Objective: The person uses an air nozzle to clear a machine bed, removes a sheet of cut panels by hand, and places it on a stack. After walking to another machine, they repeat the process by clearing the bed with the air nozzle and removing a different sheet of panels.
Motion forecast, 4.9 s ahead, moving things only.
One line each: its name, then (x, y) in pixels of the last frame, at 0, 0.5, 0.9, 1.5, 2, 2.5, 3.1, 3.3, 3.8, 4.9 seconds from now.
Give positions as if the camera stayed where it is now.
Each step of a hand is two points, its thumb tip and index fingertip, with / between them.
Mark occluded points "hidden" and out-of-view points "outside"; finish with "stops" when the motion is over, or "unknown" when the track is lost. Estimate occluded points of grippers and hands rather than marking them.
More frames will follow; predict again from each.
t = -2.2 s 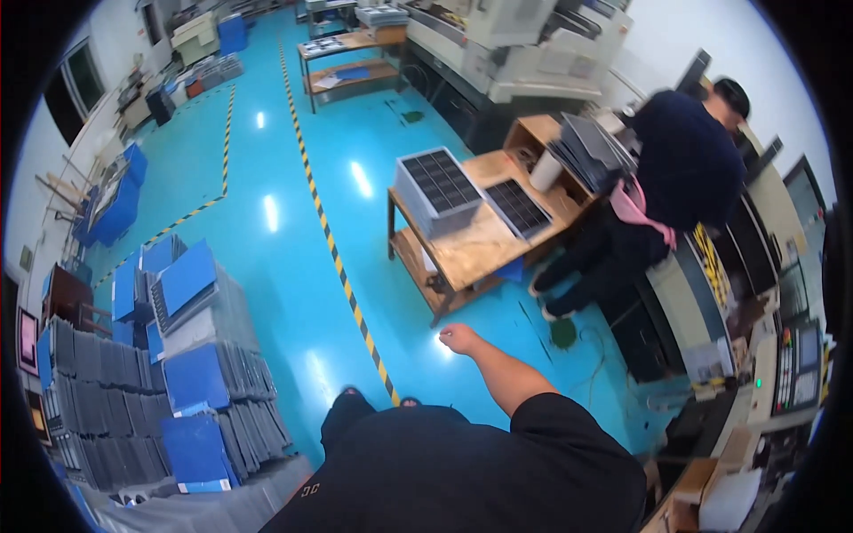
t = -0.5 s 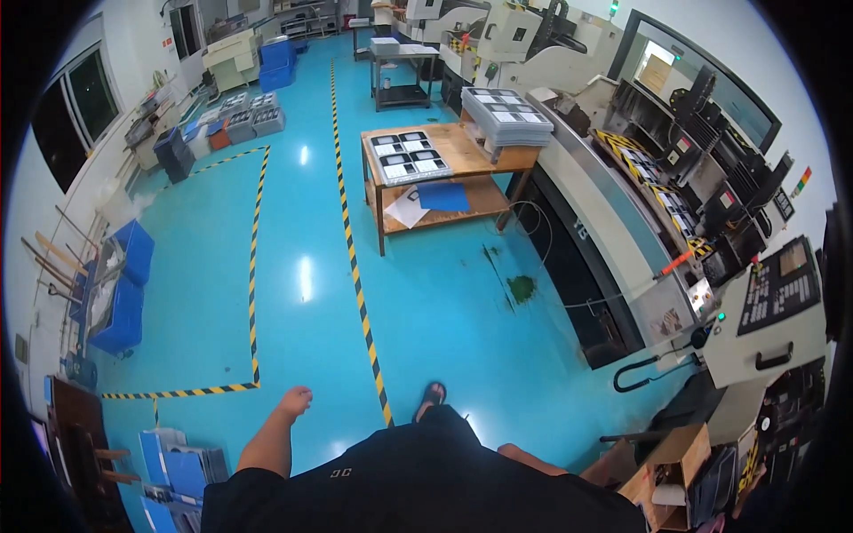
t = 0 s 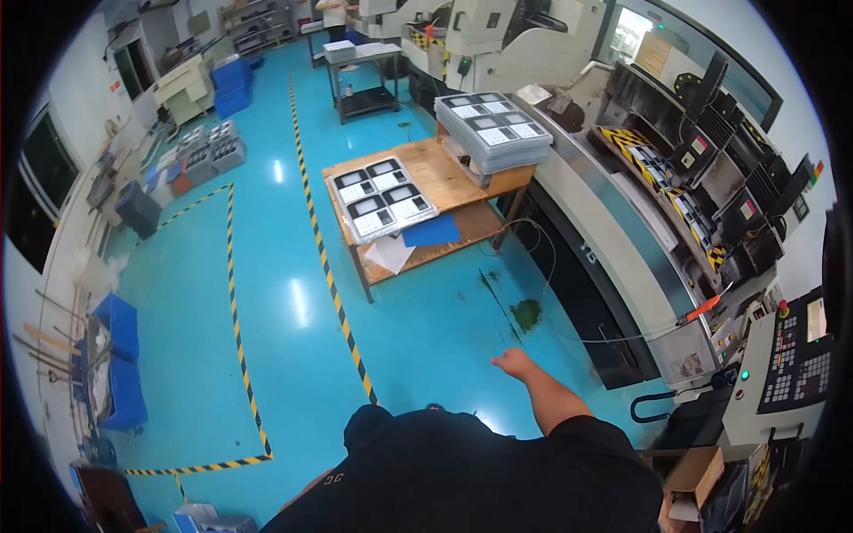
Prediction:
left hand: (350, 456)/(351, 453) (295, 326)/(298, 328) (300, 310)/(305, 311) (288, 320)/(291, 322) (289, 331)/(293, 334) (301, 315)/(304, 318) (311, 265)/(313, 269) (309, 259)/(310, 263) (276, 236)/(277, 241) (285, 237)/(282, 245)
right hand: (491, 364)/(504, 367) (446, 374)/(451, 380) (430, 356)/(433, 356) (427, 352)/(430, 353) (422, 342)/(426, 346) (420, 342)/(432, 343) (420, 285)/(429, 299) (398, 257)/(403, 273) (377, 236)/(383, 260) (378, 259)/(381, 269)

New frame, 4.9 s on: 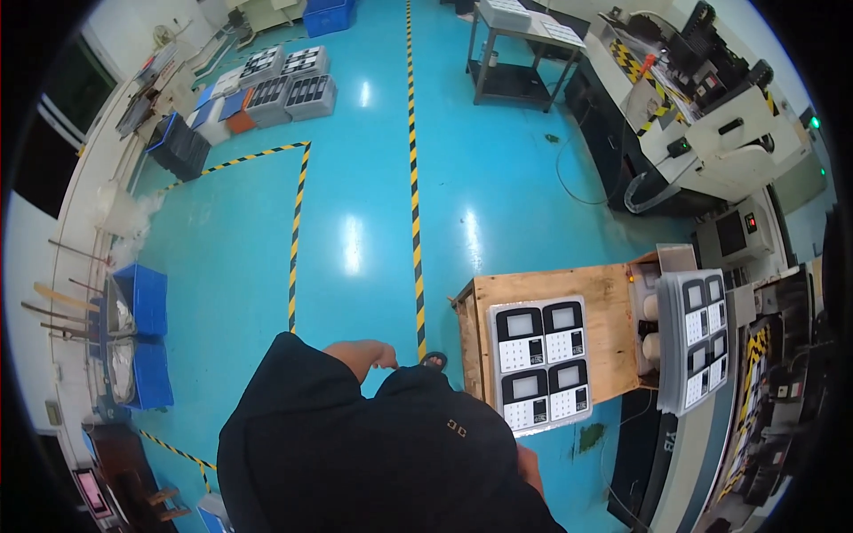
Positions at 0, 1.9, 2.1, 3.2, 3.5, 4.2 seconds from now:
orange air nozzle gun: outside outside outside outside outside (711, 503)
left hand: (399, 368)/(390, 366) (457, 455)/(452, 448) (473, 458)/(466, 451) (674, 405)/(686, 394) (677, 403)/(686, 394) (694, 473)/(702, 463)
right hand: (514, 442)/(511, 447) outside outside (562, 507)/(555, 512) (618, 513)/(618, 516) (706, 503)/(708, 506)

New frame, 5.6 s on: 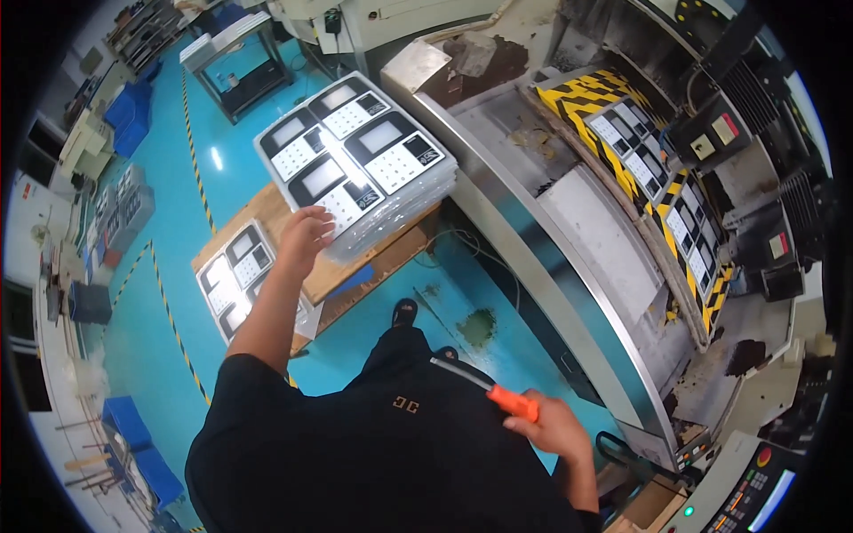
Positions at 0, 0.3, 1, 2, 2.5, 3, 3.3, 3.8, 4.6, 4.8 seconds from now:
orange air nozzle gun: (513, 402) (511, 364) hidden (486, 396) (495, 433) (534, 377) (525, 368) (697, 363) (689, 370) (685, 363)
clear sheet of four printed keypad panels: (350, 152) (350, 152) (348, 159) (347, 153) (345, 159) (353, 166) (349, 171) (346, 164) (353, 169) (352, 171)
left hand: (319, 223)/(323, 209) (395, 178)/(401, 165) (450, 173)/(455, 167) (451, 168)/(453, 162) (442, 173)/(447, 170) (437, 192)/(443, 173) (352, 173)/(354, 164) (352, 200)/(344, 174) (363, 199)/(353, 174) unknown
right hand: (507, 423)/(521, 406) (505, 381)/(522, 375) (477, 392)/(479, 411) (474, 404)/(476, 415) (483, 437)/(482, 442) (518, 385)/(519, 390) (514, 381)/(528, 376) (686, 352)/(676, 356) (682, 362)/(674, 363) (679, 358)/(670, 360)

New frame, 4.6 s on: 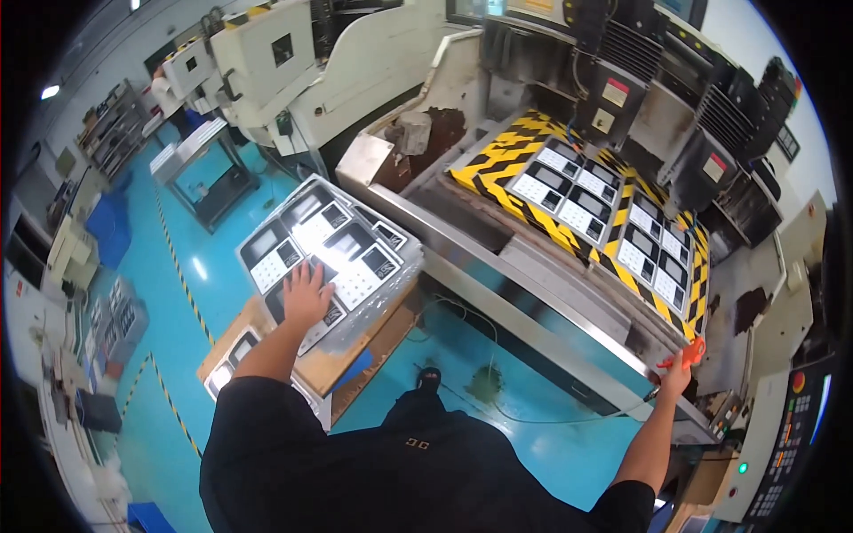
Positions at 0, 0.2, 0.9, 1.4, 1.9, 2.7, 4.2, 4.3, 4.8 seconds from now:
orange air nozzle gun: (692, 353) (685, 349) (677, 363) (667, 366) (662, 371) (665, 372) (677, 358) (677, 357) (684, 350)
clear sheet of four printed keypad panels: (320, 261) (318, 264) (312, 272) (312, 277) (312, 282) hidden hidden hidden hidden
right hand: (681, 350)/(674, 355) (676, 347)/(669, 353) (667, 360)/(662, 364) (657, 368)/(650, 374) (652, 371)/(647, 377) (654, 372)/(648, 380) (665, 360)/(659, 368) (666, 359)/(659, 367) (673, 352)/(666, 361)

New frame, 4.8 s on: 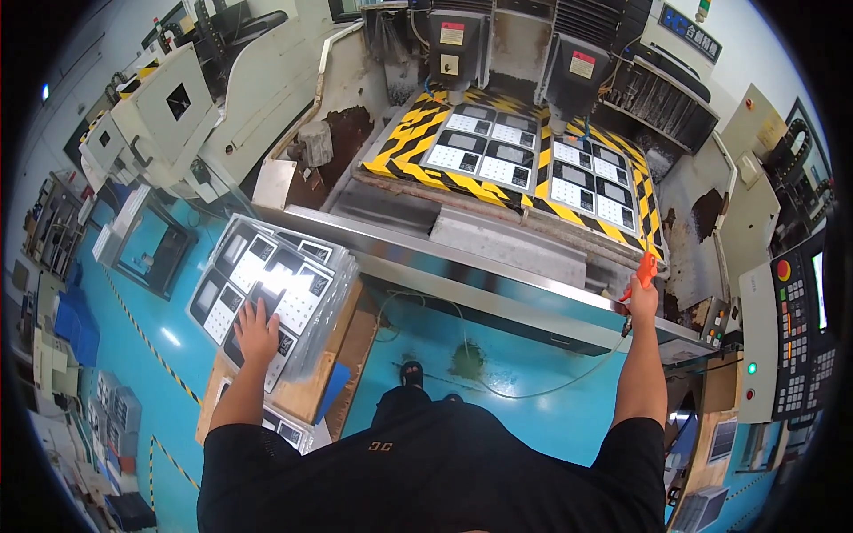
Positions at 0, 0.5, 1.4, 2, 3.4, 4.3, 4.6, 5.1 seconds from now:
orange air nozzle gun: (646, 269) (609, 205) (500, 134) (627, 200) (510, 195) (653, 212) (649, 204) (577, 160)
clear sheet of four printed keypad panels: hidden (260, 284) (258, 284) (260, 285) (258, 288) (271, 247) stops
right hand: (635, 275)/(631, 285) (604, 215)/(606, 212) (510, 145)/(531, 138) (630, 217)/(649, 220) (511, 210)/(526, 209) (628, 217)/(634, 222) (623, 203)/(626, 208) (580, 169)/(592, 175)

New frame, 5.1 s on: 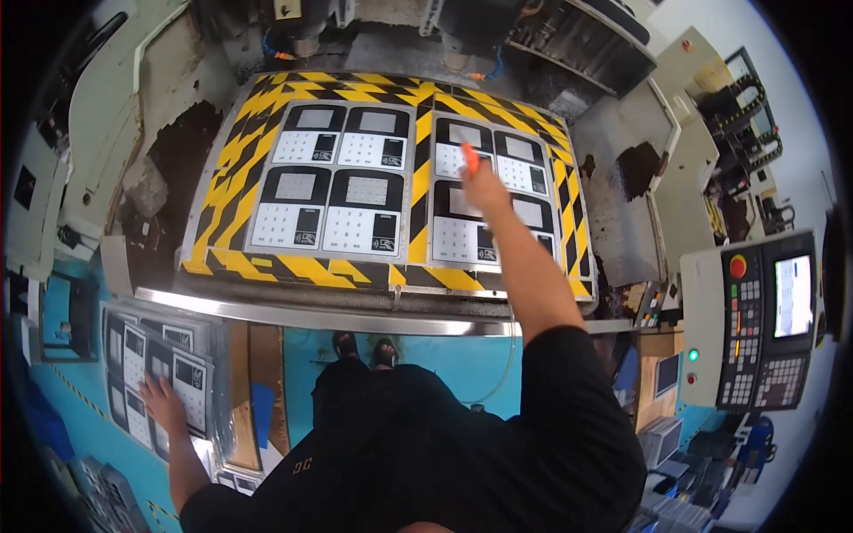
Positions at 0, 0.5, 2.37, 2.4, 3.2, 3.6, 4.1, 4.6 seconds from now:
orange air nozzle gun: (471, 159) (577, 286) (490, 194) (485, 200) (565, 337) (435, 248) (592, 285) (593, 325)
right hand: (474, 175)/(492, 177) (563, 293)/(579, 290) (473, 204)/(488, 205) (468, 211)/(484, 211) (561, 355)/(579, 340) (466, 261)/(479, 251) (586, 294)/(588, 285) (657, 271)/(662, 276)

